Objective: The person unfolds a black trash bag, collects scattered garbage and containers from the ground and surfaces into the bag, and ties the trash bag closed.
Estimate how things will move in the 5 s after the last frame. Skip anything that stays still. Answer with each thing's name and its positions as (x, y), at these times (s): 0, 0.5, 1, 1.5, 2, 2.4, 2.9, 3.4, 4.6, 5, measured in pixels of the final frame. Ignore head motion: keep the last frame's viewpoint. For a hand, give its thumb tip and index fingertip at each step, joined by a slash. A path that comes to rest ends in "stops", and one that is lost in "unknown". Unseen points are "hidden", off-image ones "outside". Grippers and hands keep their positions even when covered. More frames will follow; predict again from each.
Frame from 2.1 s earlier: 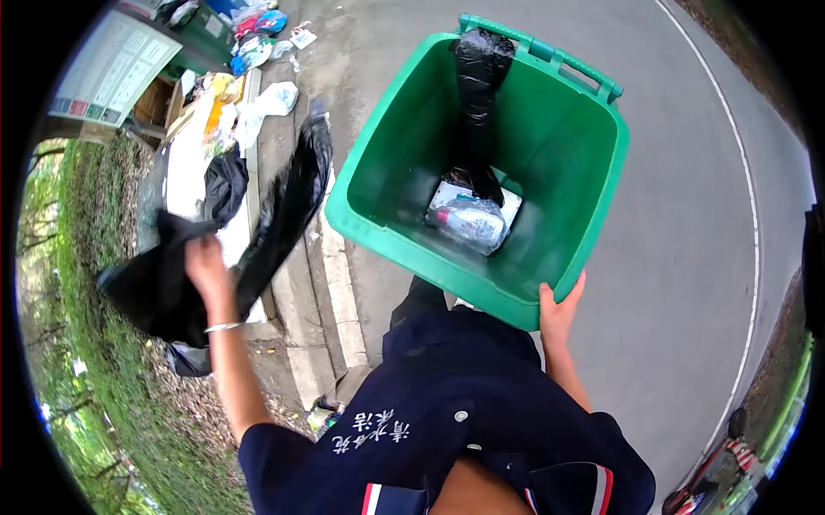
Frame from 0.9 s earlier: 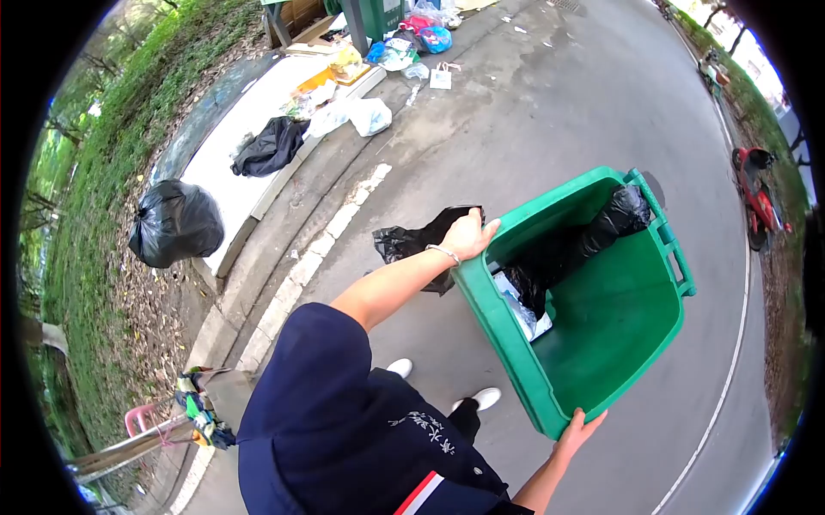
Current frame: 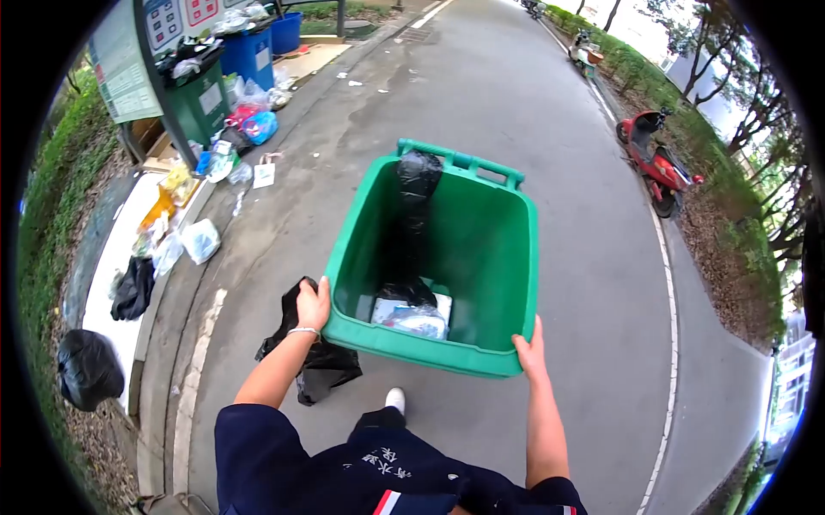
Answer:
green wheelie bin: (432, 257) (479, 142) (460, 76) (442, 42) (440, 38) (403, 102) stops
large black trash bag: (309, 354) (396, 186) (415, 107) (405, 64) (400, 43) (388, 39) (364, 32) (347, 28) (315, 23) (320, 27)
left hand: (329, 277)/(315, 284) (406, 160)/(393, 172) (405, 81)/(396, 88) (403, 43)/(396, 47) (397, 31)/(395, 34) (385, 40)/(386, 42) (363, 32)/(361, 35) (311, 31)/(311, 31) (319, 7)/(312, 13) outside/(326, 3)
right hand: (523, 333)/(537, 309) (544, 180)/(547, 168) (507, 99)/(510, 93) (480, 57)/(483, 55) (471, 43)/(475, 42) (424, 22)/(422, 18) (364, 30)/(364, 31) (377, 25)/(374, 25) (316, 35)/(305, 35) (313, 37)/(313, 39)

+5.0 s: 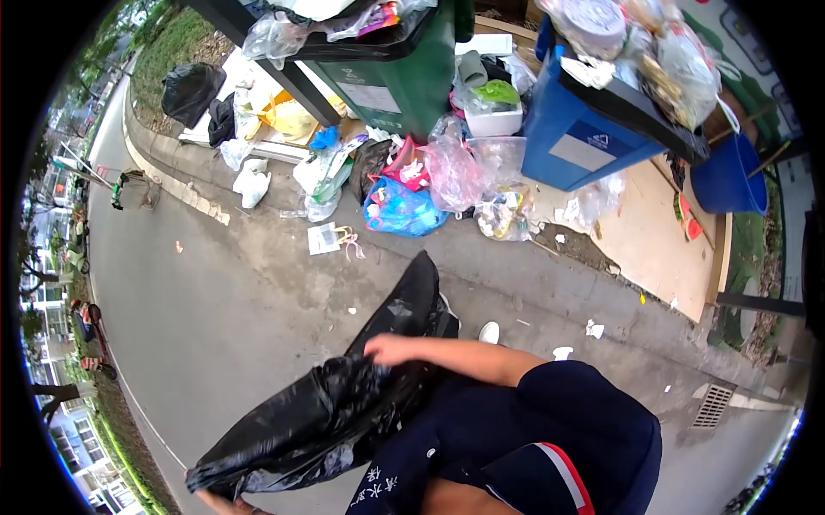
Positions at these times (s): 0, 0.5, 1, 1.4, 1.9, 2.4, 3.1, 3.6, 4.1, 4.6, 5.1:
large black trash bag: (342, 406) (373, 254) (410, 202) (415, 192) (384, 209) (354, 255) (349, 263) (351, 250) (346, 250) (321, 301) (354, 258)
white foam box of rubbish: (490, 103) (490, 103) (485, 88) (487, 89) (488, 138) (441, 212) (427, 226) (429, 250) (408, 261) (335, 269) (344, 294)
left hand: (196, 474)/(194, 461) (303, 322)/(308, 322) (374, 241)/(379, 253) (371, 216)/(375, 229) (331, 242)/(340, 250) (314, 284)/(325, 287) (408, 273)/(408, 260) (413, 296)/(399, 276) (394, 297)/(385, 293) (314, 289)/(319, 289) (340, 329)/(347, 331)
right hand: (375, 360)/(368, 356) (452, 180)/(457, 178) (497, 107)/(496, 114) (495, 113)/(495, 116) (513, 165)/(504, 168) (498, 224)/(495, 227) (434, 247)/(438, 243) (434, 268)/(432, 279) (397, 277)/(408, 282) (434, 271)/(436, 265) (382, 274)/(395, 275)

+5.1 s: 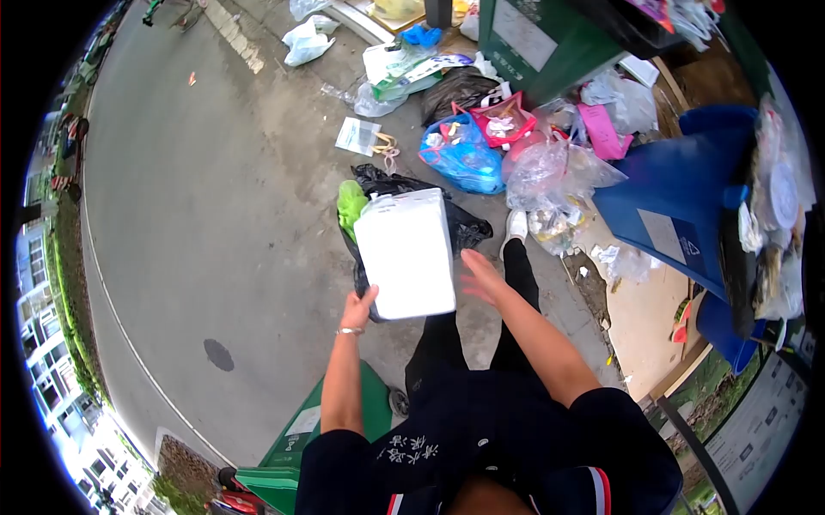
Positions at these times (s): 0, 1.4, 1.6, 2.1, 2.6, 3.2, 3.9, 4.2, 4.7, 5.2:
large black trash bag: (432, 206) (370, 219) (370, 219) (356, 234) (377, 255) (387, 246) (367, 253) (365, 254) (378, 221) (432, 195)
white foam box of rubbish: (406, 254) (398, 316) (412, 322) (434, 268) (469, 239) (571, 306) (565, 318) stops
left hand: (375, 288)/(379, 289) (336, 313)/(333, 309) (344, 317)/(340, 312) (372, 315)/(372, 308) (357, 312)/(358, 306) (360, 312)/(362, 310) (330, 315)/(330, 314) (319, 318)/(321, 319) (287, 290)/(293, 295) (385, 240)/(385, 242)
right hand: (466, 254)/(469, 252) (405, 257)/(421, 255) (407, 266)/(436, 258) (373, 303)/(387, 271) (459, 235)/(458, 210) (516, 292)/(526, 278) (426, 253)/(427, 250) (419, 293)/(419, 289) (477, 211)/(485, 205) (523, 155)/(552, 150)

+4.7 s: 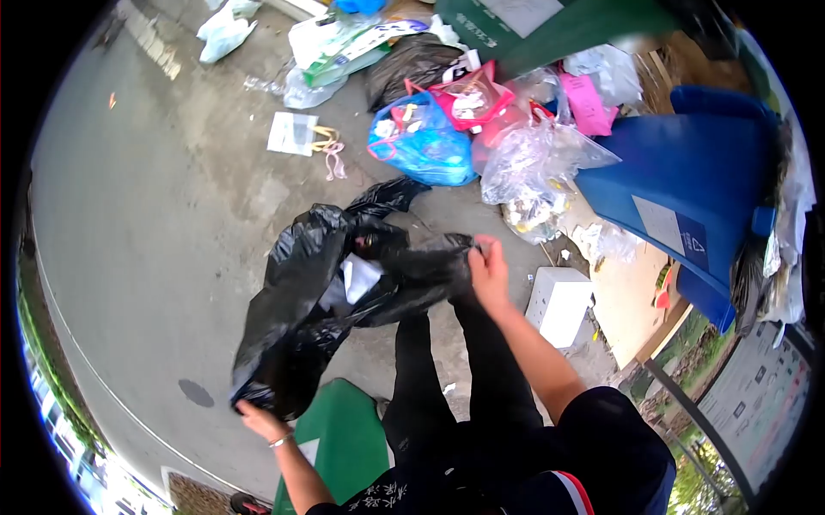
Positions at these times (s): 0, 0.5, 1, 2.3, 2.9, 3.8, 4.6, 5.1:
large black trash bag: (329, 290) (394, 212) (401, 212) (421, 203) (418, 202) (358, 247) (333, 371) (293, 323)
translucent pink plastic bag: (518, 154) (518, 154) (505, 169) hidden hidden hidden hidden hidden
clear plastic bags of food waste: (536, 211) (536, 211) (536, 211) (531, 216) (518, 140) (555, 221) (401, 234) (406, 314)
left hand: (238, 398)/(247, 392) (344, 305)/(344, 301) (352, 296)/(348, 295) (373, 279)/(387, 287) (387, 275)/(399, 288) (331, 310)/(331, 319) (380, 460)/(377, 454) (310, 414)/(307, 409)
right hand: (471, 254)/(481, 242) (504, 141)/(539, 132) (527, 169)/(528, 168) (554, 190)/(552, 185) (533, 109)/(530, 98) (571, 238)/(553, 223) (349, 304)/(330, 295) (344, 380)/(335, 370)

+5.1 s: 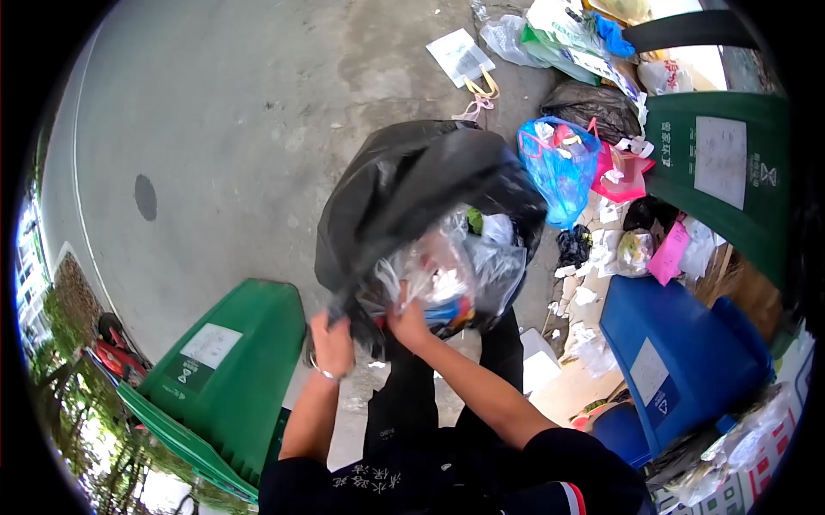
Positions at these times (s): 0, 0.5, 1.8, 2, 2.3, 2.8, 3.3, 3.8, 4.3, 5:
large black trash bag: (412, 206) (461, 197) (465, 250) (453, 265) (434, 279) (472, 225) (525, 208) (507, 202) (505, 201) (518, 199)
blue plastic bag of rubbish: (559, 165) (559, 165) (545, 312) (487, 319) (471, 263) (376, 279) (390, 276) stops
red panda-print tote bag: (621, 171) (621, 171) (627, 307) (559, 291) (539, 230) (443, 272) (461, 260) stops
pink tote bag with white plastic bags: (669, 251) (669, 251) (669, 251) (669, 251) (669, 251) (669, 251) (669, 251) (663, 237) (634, 238) (595, 228)
left hand: (339, 321)/(338, 313) (360, 278)/(357, 277) (386, 316)/(394, 331) (402, 379)/(398, 381) (392, 397)/(384, 400) (377, 324)/(375, 318) (472, 254)/(469, 266) (492, 245)/(485, 257) (486, 250)/(468, 256) (500, 248)/(498, 257)
right hand: (393, 305)/(390, 287) (560, 207)/(567, 195) (607, 337)/(605, 327) (543, 320)/(538, 313) (500, 256)/(500, 248) (405, 309)/(409, 309) (650, 264)/(665, 263) (669, 233)/(680, 239) (657, 242)/(655, 243) (606, 211)/(614, 209)

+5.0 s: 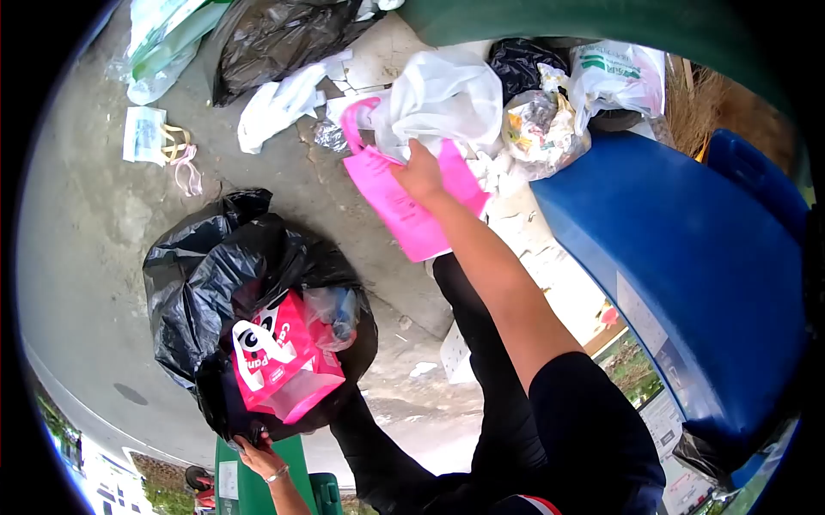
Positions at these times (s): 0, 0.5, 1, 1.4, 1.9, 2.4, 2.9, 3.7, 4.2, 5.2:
large black trash bag: (245, 303) (246, 296) (205, 374) (183, 474) (193, 487) (179, 456) (173, 428) (174, 458) (177, 446) (196, 395)
red panda-print tote bag: (284, 357) (284, 357) (284, 357) (284, 357) (284, 357) (284, 357) (284, 357) (284, 357) (284, 395) (271, 384)
pink tote bag with white plastic bags: (415, 193) (483, 165) (433, 281) outside outside (235, 476) (249, 386) (213, 479) (209, 483) hidden
left hand: (235, 432)/(249, 429) (247, 417)/(257, 416) (230, 493)/(219, 489) outside outside (222, 510)/(221, 500) (211, 498)/(214, 490) (215, 509)/(221, 510) (211, 499)/(210, 494) (221, 488)/(217, 481)
right hand: (400, 165)/(424, 141) (516, 136)/(525, 111) (489, 232)/(489, 206) (323, 506)/(294, 494) (225, 479)/(217, 470) (221, 461)/(214, 454) (298, 395)/(330, 373) (238, 471)/(222, 469) (268, 435)/(268, 425) (290, 342)/(283, 318)

